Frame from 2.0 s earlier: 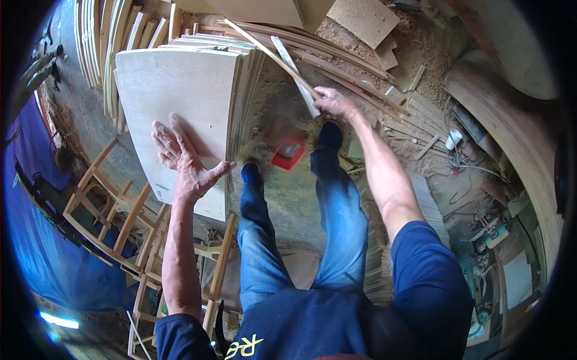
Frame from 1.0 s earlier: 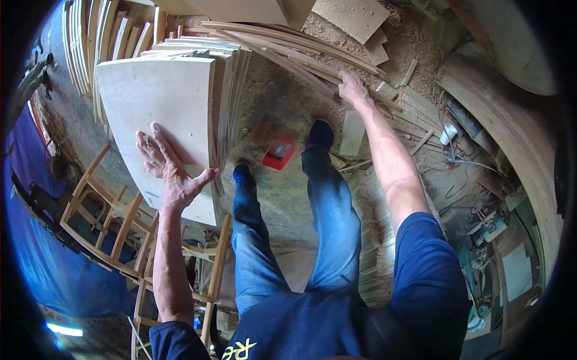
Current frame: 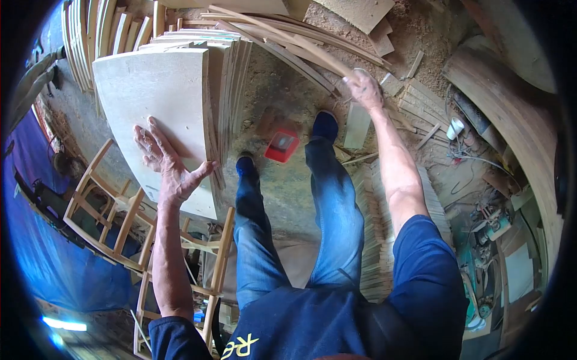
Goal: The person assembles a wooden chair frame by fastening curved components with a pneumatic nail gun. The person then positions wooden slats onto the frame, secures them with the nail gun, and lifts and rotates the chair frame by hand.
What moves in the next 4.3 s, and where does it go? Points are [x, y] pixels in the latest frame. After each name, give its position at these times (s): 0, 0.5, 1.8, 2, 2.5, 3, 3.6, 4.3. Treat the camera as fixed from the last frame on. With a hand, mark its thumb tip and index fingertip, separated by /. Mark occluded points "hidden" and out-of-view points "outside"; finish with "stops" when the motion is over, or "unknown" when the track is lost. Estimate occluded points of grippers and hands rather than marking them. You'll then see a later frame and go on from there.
long thin wooden slat: [279, 53] [269, 48] [126, 335] [131, 322] [125, 311] [126, 315] [124, 298] [130, 285]
short pale wooden slat: [302, 66] [291, 58] [165, 336] [155, 321] [147, 319] [151, 313] [140, 310] [169, 235]
reddish-brown wooden strip: [302, 42] [339, 70] hidden hidden hidden hidden hidden hidden
left hand: [221, 165]/[149, 120] [220, 168]/[151, 120] [178, 328]/[163, 307] [155, 316]/[151, 303] [152, 306]/[155, 299] [152, 319]/[150, 311] [131, 294]/[128, 286] [148, 283]/[147, 277]
right hand: [344, 82]/[352, 74] [311, 80]/[317, 69] [204, 325]/[191, 316] [191, 319]/[178, 307] [175, 320]/[168, 311] [173, 313]/[166, 305] [148, 304]/[150, 293] [187, 225]/[192, 227]

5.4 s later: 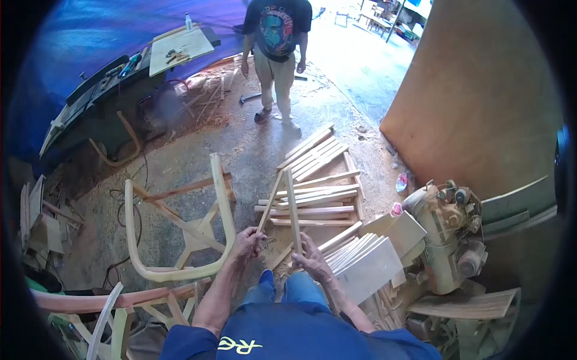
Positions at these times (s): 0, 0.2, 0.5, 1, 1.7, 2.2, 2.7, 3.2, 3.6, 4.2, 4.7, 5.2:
long thin wooden slat: [266, 214] [257, 195] [255, 175] [220, 141] [203, 100] [184, 84] [195, 80] [197, 77] [201, 81] [201, 76] [183, 78] [167, 83]
short pale wooden slat: [294, 214] [268, 200] [265, 186] [280, 98] [231, 37] [197, 25] [177, 43] [183, 53] [183, 54] [185, 53] [187, 48] [187, 47]
left hand: [262, 234]/[263, 234] [258, 212]/[259, 210] [262, 190]/[262, 189] [228, 138]/[228, 140] [206, 96]/[208, 100] [185, 79]/[190, 83] [196, 77]/[203, 79] [198, 74]/[206, 76] [202, 78]/[208, 79] [200, 72]/[208, 75] [180, 76]/[178, 80] [168, 77]/[161, 86]
right hand: [293, 253]/[298, 233] [280, 236]/[276, 224] [276, 220]/[270, 214] [283, 123]/[281, 120] [232, 47]/[232, 46] [208, 33]/[206, 32] [191, 40]/[192, 39] [197, 45]/[197, 44] [197, 47]/[197, 46] [198, 46]/[198, 45] [191, 38]/[190, 37] [197, 72]/[194, 78]

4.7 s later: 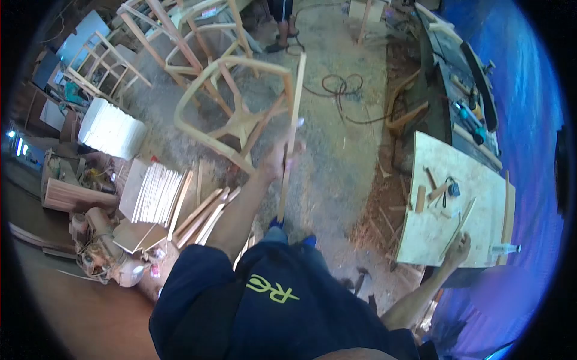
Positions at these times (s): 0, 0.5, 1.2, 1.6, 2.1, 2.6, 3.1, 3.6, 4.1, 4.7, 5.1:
long thin wooden slat: [291, 142] [308, 119] [319, 82] [317, 74] [295, 95] [293, 127] [297, 111] [268, 109] [214, 107] [181, 100] [240, 55]
teal pneumatic nail gun: [471, 122] [471, 122] [471, 122] [471, 122] [471, 122] [471, 122] [446, 101] [365, 54] [315, 54] [312, 52] [323, 45]
left hand: [290, 134]/[302, 137] [309, 118]/[309, 108] [317, 76]/[322, 71] [319, 76]/[320, 77] [297, 97]/[293, 96] [295, 127]/[294, 124] [301, 109]/[297, 106] [272, 103]/[271, 103] [219, 103]/[214, 104] [186, 88]/[180, 91] [245, 53]/[249, 50]
right hand: [459, 235]/[465, 235] [317, 182]/[319, 177] [341, 148]/[345, 143] [461, 135]/[461, 134] [469, 131]/[468, 134] [473, 124]/[471, 125] [447, 106]/[448, 106] [367, 62]/[370, 64] [319, 64]/[322, 63] [317, 61]/[316, 60] [330, 56]/[332, 56]

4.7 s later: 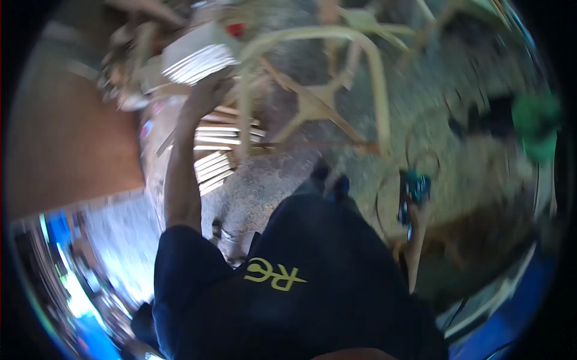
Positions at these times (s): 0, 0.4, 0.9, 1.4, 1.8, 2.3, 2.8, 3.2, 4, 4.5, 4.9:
long thin wooden slat: [212, 94] [360, 90] [377, 114] [366, 118] [365, 117] [366, 115] [365, 115] [364, 113] [391, 120] [387, 117] [386, 120]
teal pneumatic nail gun: [413, 193] [426, 209] [424, 198] [409, 175] [399, 165] [393, 160] stops
left hand: [232, 82]/[231, 69] [368, 96]/[379, 94] [385, 129]/[382, 128] [372, 133]/[370, 133] [370, 129]/[368, 134] [371, 129]/[371, 134] [371, 130]/[371, 133] [372, 132]/[371, 132] [393, 117]/[395, 108] [390, 86]/[385, 83] [390, 88]/[385, 85]
right hand: [408, 197]/[412, 191] [418, 214]/[423, 212] [419, 201]/[419, 201] [403, 178]/[403, 179] [395, 167]/[396, 170] [389, 161]/[390, 164] stops

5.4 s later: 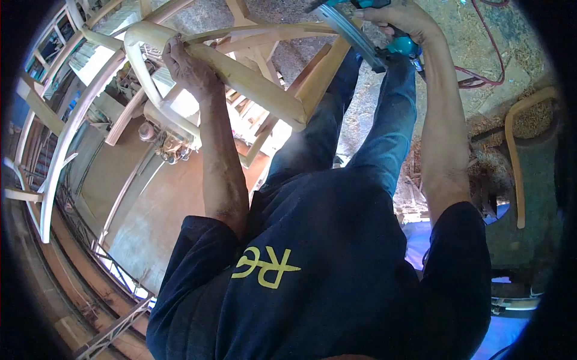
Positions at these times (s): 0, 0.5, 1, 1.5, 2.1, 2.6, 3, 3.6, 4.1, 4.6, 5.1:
long thin wooden slat: [266, 29] [227, 33] [207, 38] [201, 40] [203, 41] [203, 40] [203, 40] [241, 47] hidden hidden hidden
teal pneumatic nail gun: [362, 18] [282, 8] [242, 4] [233, 9] [243, 18] [233, 5] [225, 10] [358, 65] [322, 204] [263, 178] [269, 218]
curved wooden chair frame: [230, 79] [220, 76] [221, 74] [224, 76] [225, 75] [224, 73] [226, 73] [224, 78] [220, 107] stops
left hand: [173, 43]/[177, 37] [169, 51]/[179, 37] [169, 55]/[178, 38] [170, 58]/[178, 39] [192, 45]/[170, 40] [172, 56]/[165, 40] [164, 62]/[166, 41] [194, 44]/[178, 40] [276, 144]/[277, 132] [320, 208]/[319, 203] [337, 280]/[340, 277]
right hand: [363, 17]/[366, 13] [285, 21]/[294, 5] [239, 11]/[251, 0] [230, 14]/[242, 7] [234, 17]/[249, 10] [232, 17]/[255, 9] [224, 23]/[251, 15] [345, 73]/[366, 74] [321, 207]/[332, 206] [271, 180]/[271, 179] [276, 220]/[275, 216]

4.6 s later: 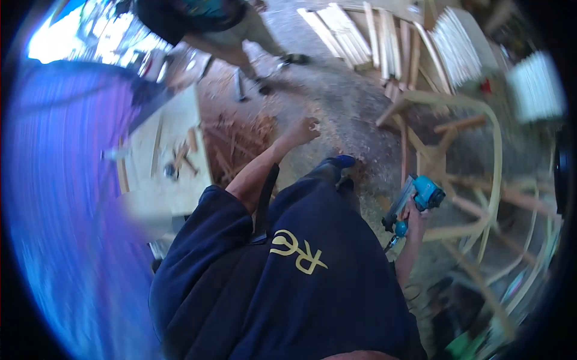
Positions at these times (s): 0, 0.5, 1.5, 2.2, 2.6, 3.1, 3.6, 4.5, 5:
long thin wooden slat: hidden hidden hidden hidden hidden [449, 231] [441, 237] [455, 245] hidden
short pale wooden slat: [157, 144] [157, 144] [160, 93] [346, 36] [414, 97] [396, 100] [403, 101] [392, 161] [388, 130]
teal pneumatic nail gun: [417, 200] [399, 176] [366, 171] [419, 155] [422, 169] [344, 164] [329, 162] [299, 88] [311, 55]
curved wooden chair frame: [442, 164] [442, 164] [442, 164] [442, 164] [442, 164] [455, 165] [452, 171] [455, 190] [440, 177]
left hand: [320, 135]/[318, 123] [231, 177]/[226, 170] [134, 121]/[135, 112] [356, 31]/[358, 32] [431, 87]/[426, 87] [432, 105]/[421, 105] [428, 116]/[420, 117] [414, 172]/[404, 167] [398, 114]/[391, 121]
right hand: [410, 200]/[411, 203] [391, 179]/[394, 183] [354, 173]/[370, 172] [412, 153]/[417, 156] [413, 157]/[416, 166] [341, 152]/[340, 161] [329, 149]/[326, 159] [316, 82]/[308, 85] [323, 51]/[313, 53]

